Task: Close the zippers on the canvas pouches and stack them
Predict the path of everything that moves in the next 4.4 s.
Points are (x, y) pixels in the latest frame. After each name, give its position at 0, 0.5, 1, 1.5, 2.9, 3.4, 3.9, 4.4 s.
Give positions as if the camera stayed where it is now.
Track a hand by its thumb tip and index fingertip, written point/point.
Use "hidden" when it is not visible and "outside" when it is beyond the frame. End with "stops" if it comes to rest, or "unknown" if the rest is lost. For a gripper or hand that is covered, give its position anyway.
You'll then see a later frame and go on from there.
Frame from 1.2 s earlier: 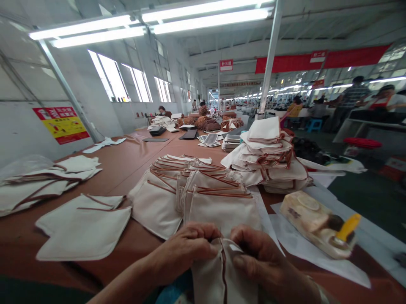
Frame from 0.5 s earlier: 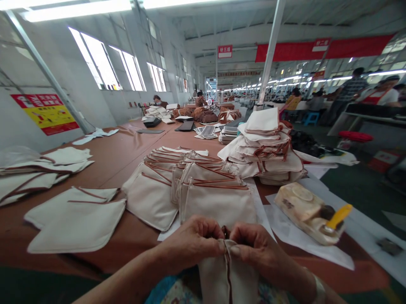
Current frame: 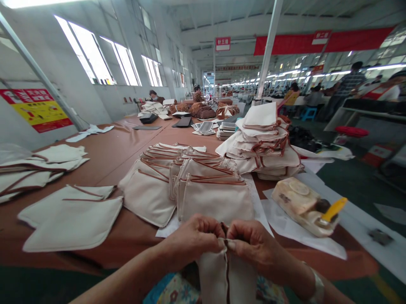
cream canvas pouch with brown trim: (226, 274) (229, 276) (225, 279) (229, 290) (231, 292) (236, 282) (238, 280) (232, 287)
left hand: (226, 251)/(223, 251) (230, 252)/(222, 256) (223, 249)/(223, 263) (235, 263)/(219, 275) (218, 266)/(222, 270) (217, 257)/(221, 254) (220, 253)/(222, 262) (213, 252)/(217, 256)
right hand: (226, 245)/(234, 252) (226, 249)/(230, 246) (235, 256)/(235, 265) (242, 264)/(235, 255) (239, 262)/(247, 270) (239, 256)/(233, 265) (237, 260)/(228, 263) (239, 274)/(241, 282)

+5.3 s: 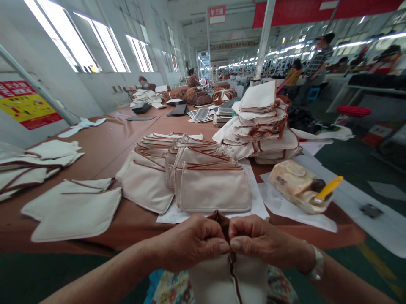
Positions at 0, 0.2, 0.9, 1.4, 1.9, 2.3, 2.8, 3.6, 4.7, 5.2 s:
cream canvas pouch with brown trim: (228, 274) (228, 278) (236, 271) (219, 251) (172, 236) (132, 223) (171, 231) (218, 239) (216, 249) (216, 255)
left hand: (233, 249)/(212, 255) (219, 254)/(213, 261) (237, 252)/(223, 253) (210, 238)/(201, 240) unknown
right hand: (232, 246)/(238, 250) (231, 258)/(239, 261) (237, 251)/(245, 255) (250, 230)/(233, 227) unknown

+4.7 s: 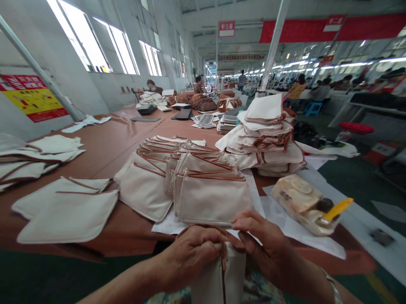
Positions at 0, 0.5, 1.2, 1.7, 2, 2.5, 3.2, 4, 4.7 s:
cream canvas pouch with brown trim: (219, 277) (219, 285) (218, 285) (222, 291) (224, 286) (226, 287) (221, 291) (227, 295) outside
left hand: (222, 249)/(232, 265) (229, 252)/(229, 272) (221, 259)/(223, 270) (225, 263)/(220, 254) (211, 253)/(219, 258) (215, 249)/(217, 260) (214, 254)/(215, 259) (230, 267)/(221, 279) (243, 284)/(229, 298)
right hand: (243, 235)/(235, 237) (240, 248)/(233, 256) (240, 254)/(242, 262) (228, 267)/(228, 263) (226, 256)/(225, 262) (223, 256)/(224, 261) (225, 270)/(226, 270) (231, 262)/(230, 268) outside/(243, 292)

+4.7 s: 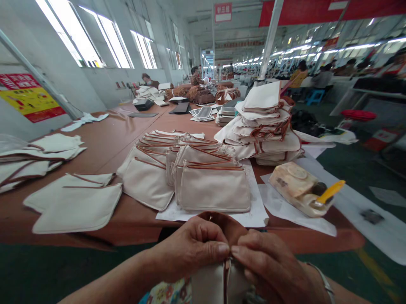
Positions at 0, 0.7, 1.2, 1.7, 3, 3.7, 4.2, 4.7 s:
cream canvas pouch with brown trim: (221, 274) (221, 257) (220, 224) (219, 188) (270, 95) stops
cream canvas pouch with brown trim: (214, 188) (214, 188) (214, 188) hidden (214, 196) (172, 218) (122, 238) (206, 253)
left hand: (234, 249)/(223, 263) (225, 234)/(213, 246) (214, 218)/(203, 232) (192, 188)/(185, 164) (219, 194)/(224, 194) (149, 196)/(155, 207) (133, 195)/(143, 204) (211, 242)/(209, 234)
right hand: (251, 272)/(234, 256) (232, 232)/(243, 246) (229, 212)/(236, 222) (222, 156)/(219, 162) (222, 173)/(221, 168) (240, 166)/(243, 170) (234, 168)/(233, 163) (226, 240)/(224, 231)

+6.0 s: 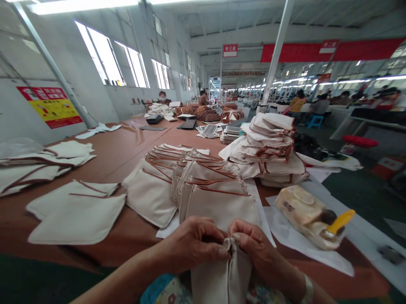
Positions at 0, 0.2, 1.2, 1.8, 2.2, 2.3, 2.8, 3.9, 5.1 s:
cream canvas pouch with brown trim: (221, 274) (224, 274) (230, 287) (231, 285) (235, 281) (235, 282) (232, 283) (234, 284) (235, 290)
left hand: (232, 257)/(229, 256) (219, 244)/(219, 248) (222, 249)/(222, 256) (237, 259)/(233, 264) (231, 248)/(230, 261) (232, 250)/(228, 262) (230, 252)/(227, 261) (236, 253)/(231, 265) (239, 263)/(229, 271)
right hand: (232, 233)/(236, 246) (230, 233)/(234, 248) (231, 270)/(237, 268) (237, 249)/(239, 261) (232, 245)/(238, 254) (229, 250)/(235, 254) (233, 248)/(235, 253) (237, 249)/(236, 253) (248, 252)/(244, 265)

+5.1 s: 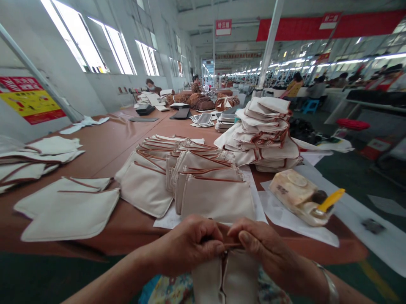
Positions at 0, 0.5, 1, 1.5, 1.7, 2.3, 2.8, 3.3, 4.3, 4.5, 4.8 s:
cream canvas pouch with brown trim: (225, 275) (229, 276) (228, 272) (228, 265) (191, 265) (199, 263) (205, 270) (212, 269) (224, 264) (225, 267) (226, 273)
left hand: (230, 249)/(220, 258) (224, 243)/(218, 260) (237, 239)/(221, 251) (221, 258)/(196, 251) (218, 239)/(196, 241) (209, 253)/(207, 254) (223, 255)/(209, 251) (231, 252)/(219, 265) (220, 231)/(220, 248) (227, 223)/(225, 252) (236, 247)/(223, 259)
right hand: (239, 238)/(235, 251) (233, 246)/(239, 254) (232, 237)/(235, 250) (248, 226)/(239, 225) (220, 257)/(218, 252) (228, 244)/(217, 229) (224, 244)/(222, 244) (228, 241)/(231, 246) (233, 240)/(232, 244) (239, 244)/(235, 255) (244, 252)/(235, 251)

